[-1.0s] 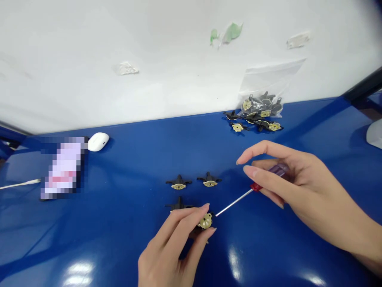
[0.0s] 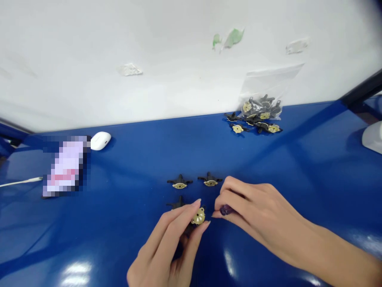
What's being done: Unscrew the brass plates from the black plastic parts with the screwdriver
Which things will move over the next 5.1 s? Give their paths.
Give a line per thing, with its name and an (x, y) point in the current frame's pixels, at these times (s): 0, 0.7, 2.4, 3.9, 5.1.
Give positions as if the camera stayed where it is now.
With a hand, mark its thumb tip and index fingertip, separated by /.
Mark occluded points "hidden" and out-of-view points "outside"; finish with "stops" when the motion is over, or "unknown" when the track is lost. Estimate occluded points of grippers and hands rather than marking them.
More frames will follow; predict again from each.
screwdriver with red and purple handle: (226, 210) (272, 193) (263, 203) (246, 202) (247, 202)
brass plate: hidden (207, 218) (209, 239) (210, 225) (210, 226)
right hand: (222, 207)/(224, 216) (270, 163)/(249, 192) (261, 176)/(247, 206) (242, 194)/(237, 205) (245, 190)/(240, 202)

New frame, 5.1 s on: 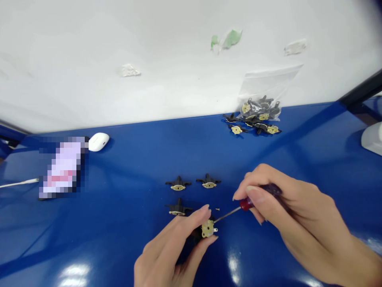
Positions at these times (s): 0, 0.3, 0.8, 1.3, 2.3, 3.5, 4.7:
screwdriver with red and purple handle: (245, 205) (249, 207) (250, 208) (249, 205) (250, 211) (255, 216) (263, 201)
left hand: (204, 233)/(207, 213) (203, 233)/(206, 212) (207, 232)/(195, 194) (206, 232)/(195, 194) (199, 237)/(206, 214) (202, 236)/(196, 204) (201, 235)/(196, 201)
right hand: (243, 193)/(238, 205) (255, 193)/(239, 193) (248, 195)/(235, 186) (248, 193)/(237, 185) (240, 199)/(229, 190) (251, 207)/(240, 208) (240, 185)/(234, 195)

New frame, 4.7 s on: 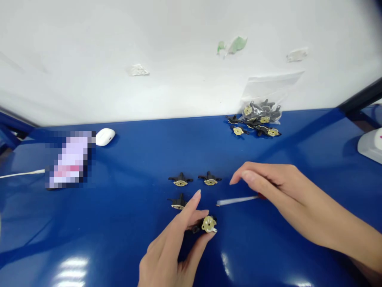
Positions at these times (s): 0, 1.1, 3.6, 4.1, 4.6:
screwdriver with red and purple handle: (260, 196) (247, 230) (248, 206) (247, 221) (249, 225)
right hand: (239, 181)/(233, 191) (227, 216)/(217, 225) (221, 203)/(215, 207) (217, 228)/(210, 221) (217, 225)/(219, 231)

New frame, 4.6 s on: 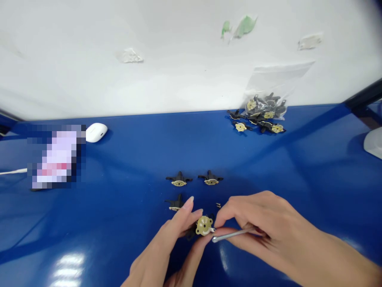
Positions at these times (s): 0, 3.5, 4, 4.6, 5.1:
screwdriver with red and purple handle: (254, 230) (255, 211) (255, 213) (252, 212) (262, 238)
black plastic part: (193, 230) hidden hidden (197, 225) (199, 235)
brass plate: (204, 226) (212, 208) stops
small copper contact ring: hidden hidden hidden (200, 224) (204, 231)
right hand: (219, 230)/(221, 236) (233, 203)/(218, 222) (227, 208)/(209, 195) (227, 213)/(211, 201) (222, 228)/(212, 231)

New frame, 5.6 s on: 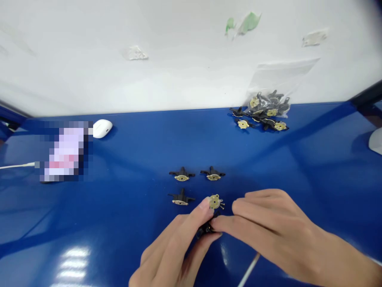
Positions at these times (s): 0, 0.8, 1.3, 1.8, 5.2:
screwdriver with red and purple handle: (258, 255) (269, 215) (254, 202) (251, 205) (243, 207)
black plastic part: (206, 229) hidden hidden hidden (195, 213)
small copper contact ring: (211, 211) (219, 197) hidden hidden hidden
right hand: (233, 219)/(217, 229) (240, 195)/(224, 201) (232, 195)/(223, 198) (230, 199)/(221, 198) (229, 201)/(213, 204)

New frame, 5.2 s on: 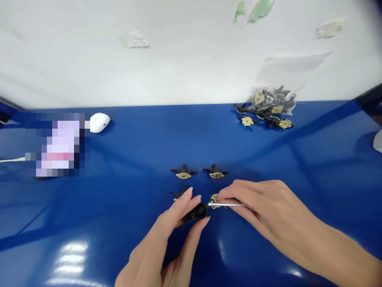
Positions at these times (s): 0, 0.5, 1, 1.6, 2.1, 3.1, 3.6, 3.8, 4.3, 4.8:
screwdriver with red and purple handle: (249, 206) (251, 204) (262, 176) (250, 176) (245, 179) stops
black plastic part: (198, 212) (198, 212) (199, 212) (201, 215) (209, 223) (216, 223) (220, 223) (222, 224) (227, 225) (247, 215)
right hand: (234, 201)/(216, 203) (231, 198)/(218, 197) (254, 176)/(246, 180) (241, 174)/(238, 170) (245, 198)/(236, 188) (237, 216)/(226, 231) (238, 224)/(223, 234) (240, 220)/(225, 230) (241, 232)/(220, 211) (239, 233)/(235, 192)

